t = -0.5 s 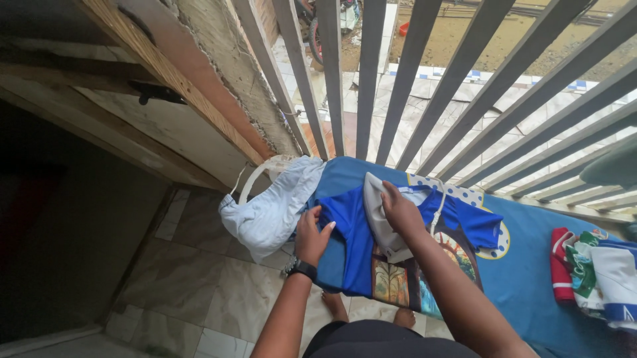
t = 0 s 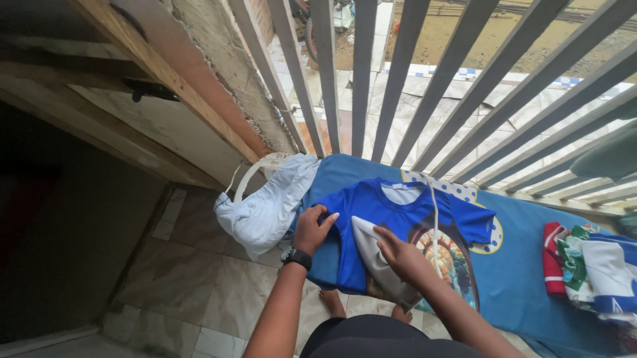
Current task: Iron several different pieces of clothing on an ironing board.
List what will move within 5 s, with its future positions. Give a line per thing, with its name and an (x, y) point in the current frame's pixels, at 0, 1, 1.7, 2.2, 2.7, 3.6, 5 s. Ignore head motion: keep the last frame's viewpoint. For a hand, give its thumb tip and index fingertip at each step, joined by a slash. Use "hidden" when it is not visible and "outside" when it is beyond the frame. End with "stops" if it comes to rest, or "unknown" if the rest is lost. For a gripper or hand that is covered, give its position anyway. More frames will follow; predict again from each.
white clothes iron: (384, 261) (380, 251) (353, 218) (367, 245) (424, 262) (443, 233) (380, 207)
left hand: (338, 215)/(326, 213) (327, 225)/(313, 200) (326, 228)/(310, 207) (330, 216)/(322, 202) (376, 236)/(360, 210) (374, 234)/(359, 210) (337, 267)/(327, 252)
right hand: (377, 243)/(376, 225) (375, 233)/(376, 216) (343, 198)/(344, 184) (358, 235)/(353, 218) (426, 245)/(428, 228) (448, 205)/(453, 196) (375, 181)/(379, 169)

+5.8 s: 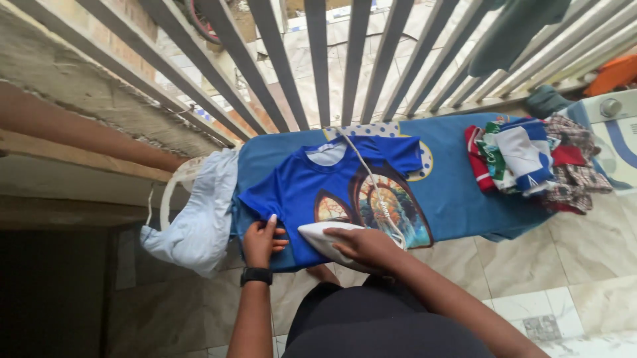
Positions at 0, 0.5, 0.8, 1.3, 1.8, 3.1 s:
white clothes iron: (338, 245) (410, 207) (410, 207) (395, 205) (411, 198) (444, 189)
left hand: (272, 217)/(272, 222) (276, 220)/(277, 230) (275, 221)/(277, 230) (282, 224)/(280, 233) stops
right hand: (335, 248)/(323, 231) (405, 188)/(406, 173) (404, 188)/(403, 173) (383, 186)/(381, 171) (400, 182)/(397, 161) (397, 196)/(397, 188)

